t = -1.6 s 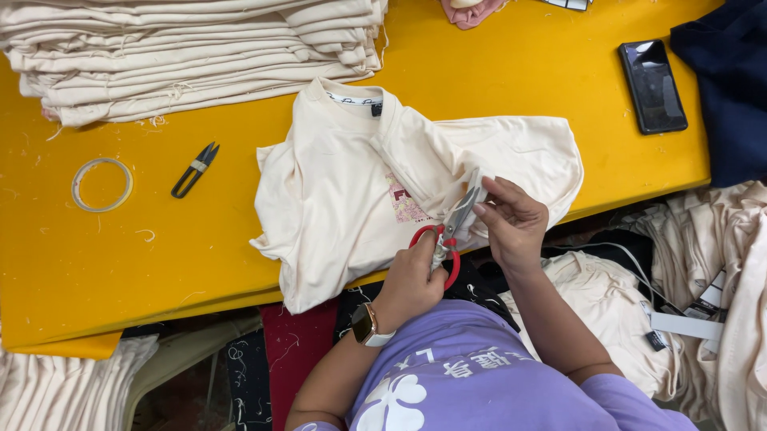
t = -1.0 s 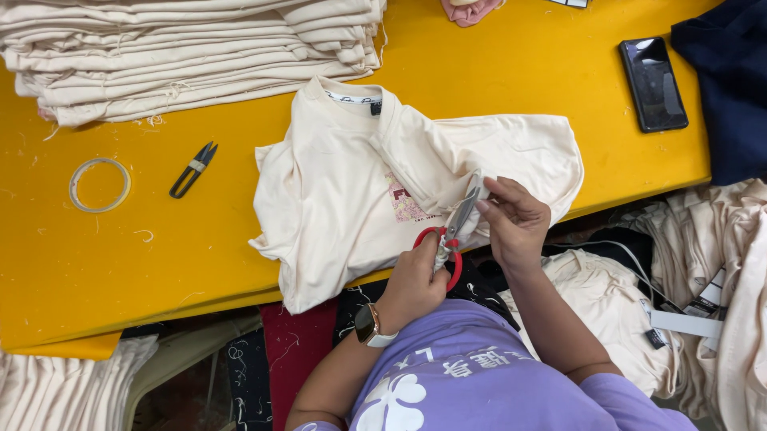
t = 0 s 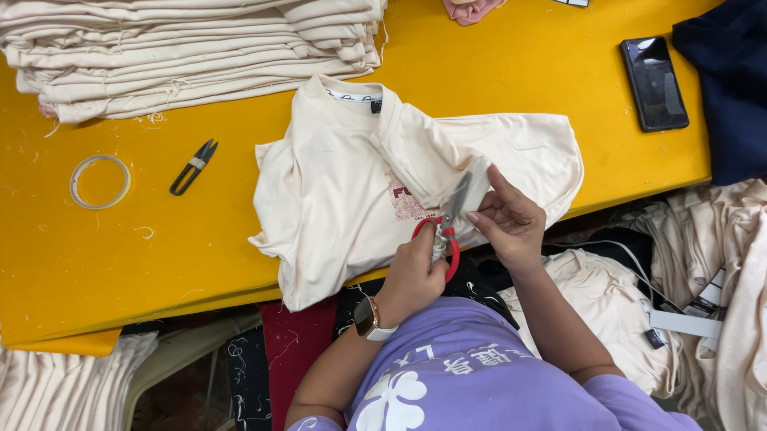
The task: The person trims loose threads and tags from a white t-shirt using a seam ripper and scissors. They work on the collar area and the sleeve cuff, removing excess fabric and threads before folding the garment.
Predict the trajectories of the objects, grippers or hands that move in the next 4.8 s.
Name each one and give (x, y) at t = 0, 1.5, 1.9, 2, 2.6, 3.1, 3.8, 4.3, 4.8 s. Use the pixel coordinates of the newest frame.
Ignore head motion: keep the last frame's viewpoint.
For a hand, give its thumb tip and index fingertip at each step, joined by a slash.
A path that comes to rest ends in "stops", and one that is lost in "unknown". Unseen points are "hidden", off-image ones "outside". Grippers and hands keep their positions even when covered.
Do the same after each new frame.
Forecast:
cream t-shirt with pink logo: (401, 186) (404, 186) (419, 173) (418, 170) (413, 171) (403, 155) (432, 168) stops
red-handled scissors: (445, 227) (347, 183) (178, 173) (176, 177) (182, 184) stops
left hand: (437, 262)/(439, 244) (355, 217)/(336, 190) (176, 188)/(172, 179) (203, 163)/(209, 158) (276, 153)/(300, 147) (211, 132)/(196, 125) (374, 136)/(378, 126) (410, 186)/(399, 168) (362, 238)/(353, 233)
right hand: (467, 215)/(492, 168) (544, 196)/(529, 183) (632, 71)/(632, 68) (538, 86)/(535, 75) (360, 93)/outside (279, 170)/(279, 105) (422, 243)/(401, 214) (429, 194)/(427, 199) (465, 203)/(461, 207)

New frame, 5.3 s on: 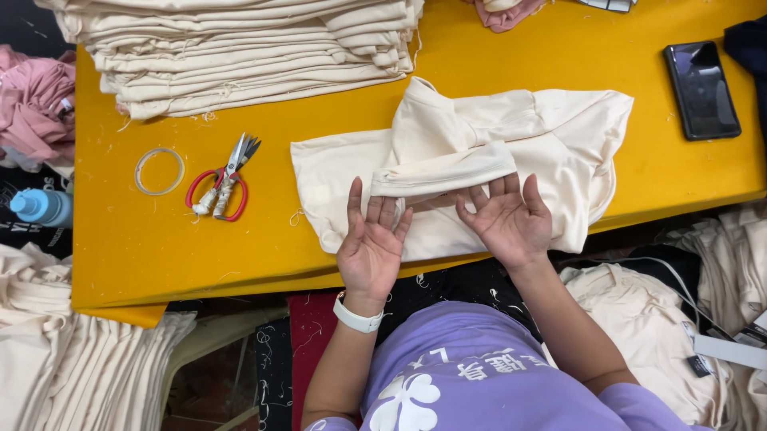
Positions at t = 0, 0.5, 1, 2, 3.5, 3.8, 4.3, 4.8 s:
cream t-shirt with pink logo: (461, 170) (465, 171) (464, 173) (460, 175) (481, 168) (474, 168) stops
red-handled scissors: (228, 178) (228, 178) (228, 178) (228, 178) (373, 230) (396, 234) (412, 228) (417, 228)
left hand: (359, 218)/(356, 181) (363, 224)/(365, 193) (408, 241)/(392, 219) (408, 165)/(407, 118) (412, 249)/(393, 208) (401, 264)/(386, 251) (413, 257)/(402, 245) (415, 255)/(408, 244)
right hand: (531, 180)/(512, 163) (546, 174)/(517, 179) (568, 182)/(543, 219) (494, 128)/(491, 124) (445, 182)/(455, 132) (439, 185)/(450, 142) (437, 195)/(445, 156) (432, 198)/(442, 154)

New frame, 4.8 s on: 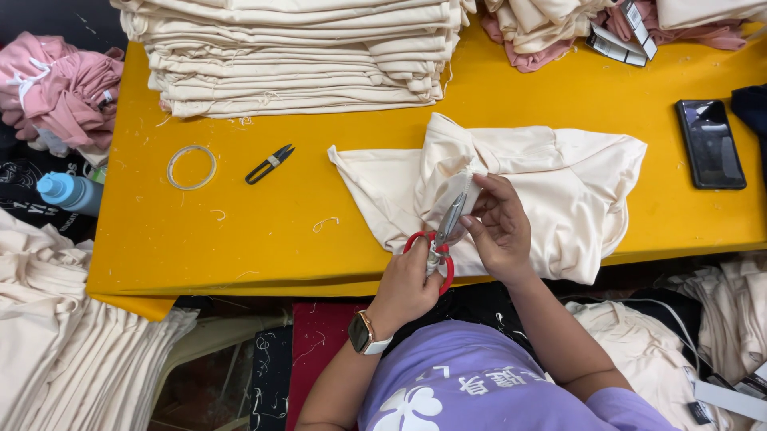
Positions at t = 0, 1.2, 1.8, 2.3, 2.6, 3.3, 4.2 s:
right hand: (463, 217)/(478, 177) (471, 207)/(487, 176) (474, 203)/(485, 176) (476, 206)/(488, 178) (475, 206)/(488, 179) (476, 211)/(487, 189) (467, 215)/(480, 182)

